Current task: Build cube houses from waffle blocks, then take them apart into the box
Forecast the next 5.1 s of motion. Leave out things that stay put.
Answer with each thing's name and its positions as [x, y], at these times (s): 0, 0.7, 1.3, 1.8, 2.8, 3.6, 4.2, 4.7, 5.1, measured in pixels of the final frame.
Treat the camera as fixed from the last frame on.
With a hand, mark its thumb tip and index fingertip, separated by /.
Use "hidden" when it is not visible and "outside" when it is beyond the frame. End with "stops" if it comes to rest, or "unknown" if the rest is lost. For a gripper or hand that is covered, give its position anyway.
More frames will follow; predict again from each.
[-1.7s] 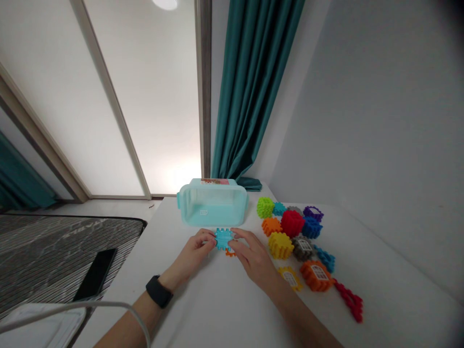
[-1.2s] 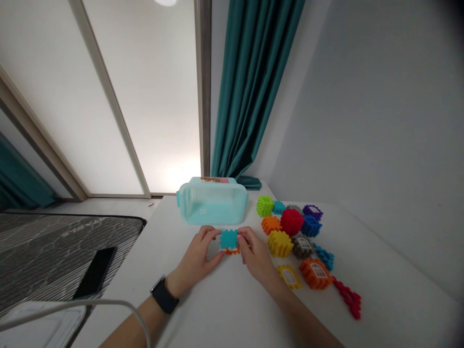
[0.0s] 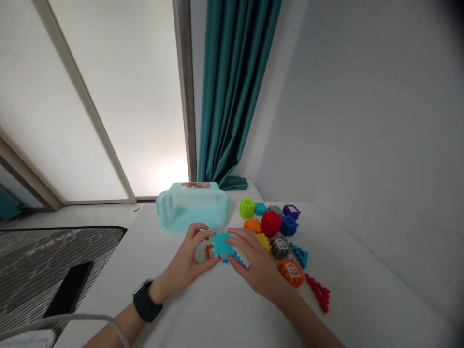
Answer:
turquoise square waffle block: [222, 245] [265, 217] [269, 195] [276, 193] [266, 199] [263, 203] [261, 206] stops
left hand: [216, 258]/[216, 237] [259, 229]/[260, 213] [264, 202]/[262, 191] [270, 201]/[271, 189] [261, 202]/[259, 193] [257, 200]/[255, 196] [256, 202]/[255, 198] [257, 205]/[256, 198] [259, 205]/[259, 198]
right hand: [231, 256]/[225, 244] [274, 228]/[268, 215] [317, 220]/[313, 213] [315, 221]/[310, 216] [272, 205]/[269, 199] [270, 211]/[263, 198] [269, 211]/[261, 199] [271, 209]/[264, 198] [279, 204]/[272, 194]

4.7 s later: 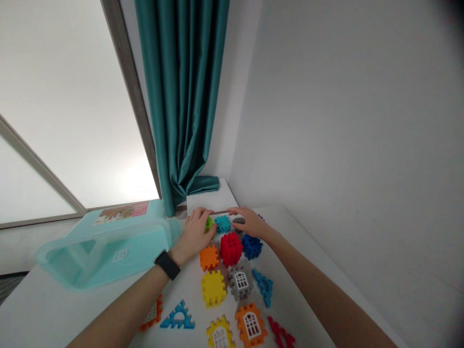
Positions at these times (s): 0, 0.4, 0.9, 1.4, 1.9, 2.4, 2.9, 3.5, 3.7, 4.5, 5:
orange waffle block with white window: [152, 313] [152, 313] [152, 313] [152, 313] [147, 310] [150, 309] [147, 303] [143, 313] [144, 311] [142, 305] [145, 306]
left hand: [214, 225]/[214, 215] [215, 228]/[216, 216] [194, 254]/[202, 238] [120, 313]/[131, 305] outside/[102, 332] [111, 340]/[122, 317] [130, 326]/[137, 293] [129, 332]/[131, 305] [129, 332]/[131, 311] [123, 330]/[126, 305] [125, 330]/[130, 305]
right hand: [233, 225]/[226, 211] [239, 223]/[232, 210] [221, 239]/[214, 228] [162, 289]/[152, 282] [153, 318]/[140, 308] [151, 326]/[142, 305] [152, 320]/[140, 300] [149, 332]/[131, 314] [150, 332]/[131, 314] [159, 319]/[153, 293] [159, 313]/[155, 304]

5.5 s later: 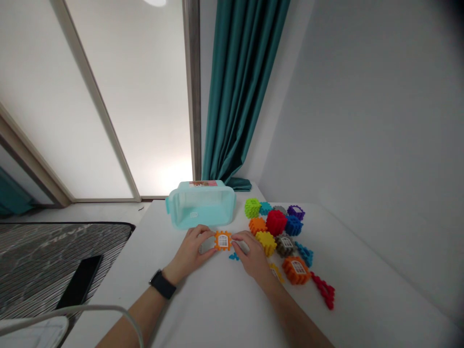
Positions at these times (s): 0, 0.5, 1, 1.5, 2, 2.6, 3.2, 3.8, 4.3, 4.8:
orange waffle block with white window: [223, 241] [225, 241] [222, 244] [224, 249] [224, 242] [225, 244] [225, 243] [222, 242] [227, 244] [228, 249]
left hand: [216, 249]/[218, 236] [216, 241]/[217, 248] [219, 243]/[216, 248] [221, 248]/[220, 250] [224, 251]/[223, 243] [221, 254]/[220, 237] [221, 253]/[220, 237] [218, 252]/[219, 235] [217, 241]/[219, 246] [220, 244]/[219, 252]
right hand: [234, 242]/[231, 242] [232, 243]/[229, 245] [227, 246]/[223, 243] [228, 247]/[224, 238] [231, 243]/[230, 236] [230, 245]/[228, 232] [230, 246]/[228, 233] [232, 252]/[225, 245] [231, 241]/[230, 246] [232, 239]/[229, 249]

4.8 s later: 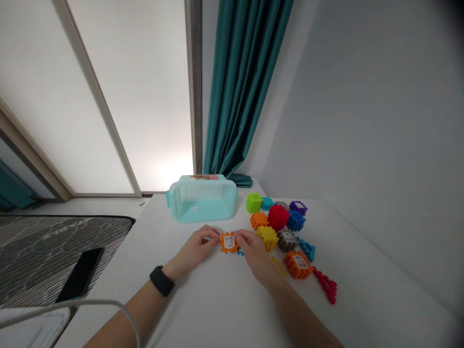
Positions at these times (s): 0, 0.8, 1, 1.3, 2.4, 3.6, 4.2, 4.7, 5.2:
orange waffle block with white window: [229, 243] [226, 241] [223, 233] [226, 237] [308, 255] [300, 259] stops
left hand: [221, 237]/[220, 245] [220, 243]/[227, 247] [220, 243]/[219, 228] [223, 248]/[221, 230] [309, 271]/[302, 250] [299, 272]/[293, 255] [299, 273]/[293, 257] [298, 276]/[293, 257] [296, 267]/[290, 250]
right hand: [233, 232]/[230, 242] [233, 243]/[225, 241] [235, 241]/[228, 236] [232, 247]/[228, 236] [320, 269]/[317, 259] [315, 273]/[311, 265] [315, 276]/[309, 267] [315, 279]/[309, 266] [322, 280]/[312, 266]

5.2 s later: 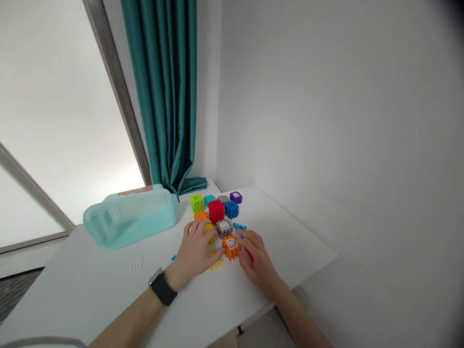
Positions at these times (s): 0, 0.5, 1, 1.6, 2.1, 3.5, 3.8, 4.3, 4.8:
blue triangular waffle block: [175, 257] [175, 257] [177, 258] [158, 264] [155, 260] [148, 251] [148, 255] [150, 259] [151, 254]
left hand: [223, 251]/[219, 238] [165, 250]/[169, 246] [148, 262]/[154, 258] [142, 261]/[149, 259] [148, 260]/[149, 262] [138, 261]/[144, 250] [139, 263]/[146, 253] [141, 265]/[148, 255] [136, 263]/[141, 258]
right hand: [243, 253]/[234, 245] [197, 261]/[183, 255] [183, 262]/[173, 260] [163, 265]/[156, 267] [158, 259]/[158, 263] [158, 271]/[154, 237] [158, 273]/[152, 242] [160, 276]/[152, 242] [156, 275]/[156, 240]

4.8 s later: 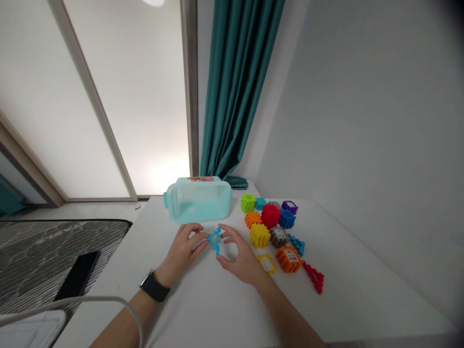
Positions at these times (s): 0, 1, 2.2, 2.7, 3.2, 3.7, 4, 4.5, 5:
blue triangular waffle block: [215, 239] [215, 235] [213, 235] [214, 235] [214, 236] [217, 239] [233, 250] [268, 257] [300, 262]
left hand: [205, 242]/[208, 239] [209, 237]/[210, 240] [208, 241]/[208, 235] [207, 240]/[208, 234] [208, 241]/[208, 236] [209, 244]/[211, 237] [225, 254]/[228, 246] [258, 251]/[264, 245] [292, 256]/[301, 251]
right hand: [219, 259]/[221, 227] [225, 238]/[223, 240] [226, 245]/[223, 246] [226, 245]/[223, 241] [225, 244]/[222, 240] [229, 250]/[224, 243] [246, 263]/[243, 257] [285, 273]/[279, 261] [312, 265]/[303, 260]

